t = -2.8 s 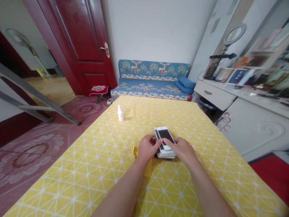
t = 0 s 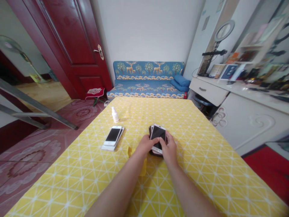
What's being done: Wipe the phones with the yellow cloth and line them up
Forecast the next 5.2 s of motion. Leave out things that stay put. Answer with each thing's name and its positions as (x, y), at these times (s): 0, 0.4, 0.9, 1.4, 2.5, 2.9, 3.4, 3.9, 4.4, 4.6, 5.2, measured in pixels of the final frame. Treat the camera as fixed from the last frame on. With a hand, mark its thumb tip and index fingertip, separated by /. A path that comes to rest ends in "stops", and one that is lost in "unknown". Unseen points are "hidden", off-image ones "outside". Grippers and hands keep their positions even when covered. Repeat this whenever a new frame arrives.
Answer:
yellow cloth: (136, 160) (136, 160) (136, 160) (136, 160) (136, 160) (136, 162) (135, 161) (150, 143) stops
small white iPhone: (113, 135) (113, 135) (113, 135) (113, 135) (113, 135) (114, 134) (116, 134) (125, 135) (150, 142) stops
stack of large phones: (158, 139) (131, 128) (88, 137) (97, 135) (99, 134) (93, 137) stops
left hand: (160, 137)/(157, 138) (131, 128)/(130, 128) (91, 135)/(88, 138) (102, 142)/(92, 130) (103, 136)/(96, 125) (117, 140)/(110, 128) (117, 141)/(111, 128) (121, 136)/(119, 137) (149, 143)/(146, 145) stops
right hand: (161, 137)/(165, 131) (163, 135)/(164, 131) (159, 134)/(159, 131) (158, 136)/(156, 135) (148, 144)/(147, 142) (136, 178)/(133, 155) (137, 160)/(136, 162) (157, 137)/(156, 140) (155, 139)/(154, 139) (154, 140)/(154, 136) (154, 140)/(152, 137)

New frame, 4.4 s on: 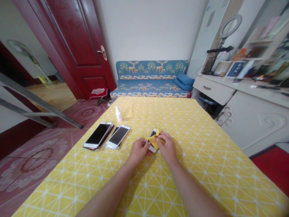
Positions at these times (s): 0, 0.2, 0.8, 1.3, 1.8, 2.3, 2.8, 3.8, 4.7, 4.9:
yellow cloth: (155, 140) (154, 141) (154, 140) (154, 140) (154, 141) (153, 139) (151, 138) (151, 138) (139, 145) (140, 144)
small white iPhone: (153, 141) (153, 141) (153, 141) (153, 141) (153, 141) (152, 143) (153, 144) (152, 149) stops
left hand: (152, 142)/(149, 145) (152, 143)/(149, 145) (152, 143)/(150, 145) (152, 143)/(150, 145) (151, 143)/(150, 145) (152, 144)/(150, 145) (150, 140)/(154, 139) (141, 133)/(157, 136) unknown
right hand: (158, 138)/(157, 139) (157, 140)/(157, 135) (157, 139)/(156, 137) (157, 139)/(156, 137) (157, 139)/(155, 137) (154, 140)/(153, 135) (155, 139)/(152, 138) (157, 139)/(151, 132) (147, 149)/(140, 140) (147, 148)/(141, 139)

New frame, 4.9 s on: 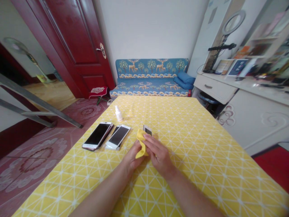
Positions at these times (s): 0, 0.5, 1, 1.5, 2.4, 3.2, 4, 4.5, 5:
yellow cloth: (141, 145) (154, 138) (156, 142) (146, 148) (152, 141) (155, 140) (145, 136) (137, 150) (145, 168)
small white iPhone: (153, 151) (153, 151) (148, 141) (142, 135) (143, 131) (139, 141) (144, 153) (132, 138) (136, 140)
right hand: (148, 148)/(142, 139) (159, 138)/(154, 132) (157, 138)/(156, 137) (147, 145)/(147, 142) (151, 141)/(150, 146) (159, 139)/(159, 134) (143, 150)/(145, 132) (147, 157)/(137, 154) (140, 156)/(141, 142)

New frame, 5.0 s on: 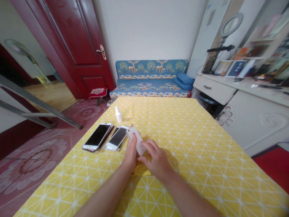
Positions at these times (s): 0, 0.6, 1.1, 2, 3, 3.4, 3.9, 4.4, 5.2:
yellow cloth: (144, 171) (144, 171) (144, 171) (144, 171) (149, 148) (149, 148) (161, 141) (154, 137) (151, 135)
small white iPhone: (136, 140) (155, 132) (172, 130) (172, 117) stops
slim white phone: (118, 137) (118, 137) (118, 137) (118, 137) (120, 134) (121, 135) (144, 141) (145, 144) (149, 153)
left hand: (134, 134)/(135, 129) (155, 147)/(149, 130) (154, 146)/(155, 139) (153, 144)/(155, 140) (123, 138)/(117, 127) (127, 138)/(116, 124) (142, 138)/(145, 137) (140, 137)/(148, 136) (141, 138)/(157, 140)
right hand: (140, 157)/(141, 143) (162, 139)/(158, 139) (169, 136)/(174, 128) (168, 122)/(173, 115) (151, 144)/(151, 149) (152, 142)/(151, 147) (165, 136)/(163, 136) (158, 139)/(155, 136) (154, 142)/(148, 136)

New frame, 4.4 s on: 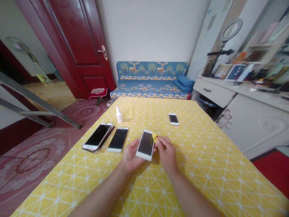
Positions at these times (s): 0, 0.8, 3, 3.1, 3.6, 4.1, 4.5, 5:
yellow cloth: (155, 139) (152, 136) (137, 152) (142, 148) (154, 138) (137, 176) stops
slim white phone: (146, 145) (149, 154) (146, 142) (149, 144) (145, 145) (136, 138) (151, 138) (190, 122)
left hand: (141, 138)/(149, 137) (142, 139)/(158, 142) (143, 139)/(153, 144) (143, 139)/(156, 145) (143, 144)/(152, 138) (127, 133)/(144, 133) (148, 143)/(150, 133) (155, 152)/(158, 143)
right hand: (158, 141)/(155, 137) (155, 144)/(149, 137) (140, 160)/(133, 156) (145, 155)/(138, 152) (158, 144)/(153, 145) (143, 161)/(141, 159) (154, 143)/(153, 142) (192, 126)/(192, 127)

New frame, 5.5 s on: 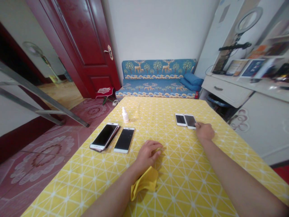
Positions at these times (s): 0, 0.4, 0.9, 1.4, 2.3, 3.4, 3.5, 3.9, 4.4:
yellow cloth: (145, 181) (145, 181) (151, 159) (165, 148) (170, 140) (142, 161) (145, 158) (168, 139) (148, 153)
white phone with large black screen: (125, 139) (125, 139) (125, 139) (128, 137) (148, 140) hidden hidden (161, 159) (147, 140)
left hand: (161, 152)/(165, 147) (154, 144)/(157, 140) (134, 136)/(135, 129) (133, 141)/(122, 129) (143, 137)/(153, 135) unknown
right hand: (198, 124)/(198, 124) (158, 147)/(162, 151) (152, 160)/(152, 158) (162, 145)/(164, 145) (171, 143)/(169, 137) (150, 166)/(140, 157) (153, 162)/(143, 153) (172, 144)/(166, 133) (152, 161)/(142, 160)

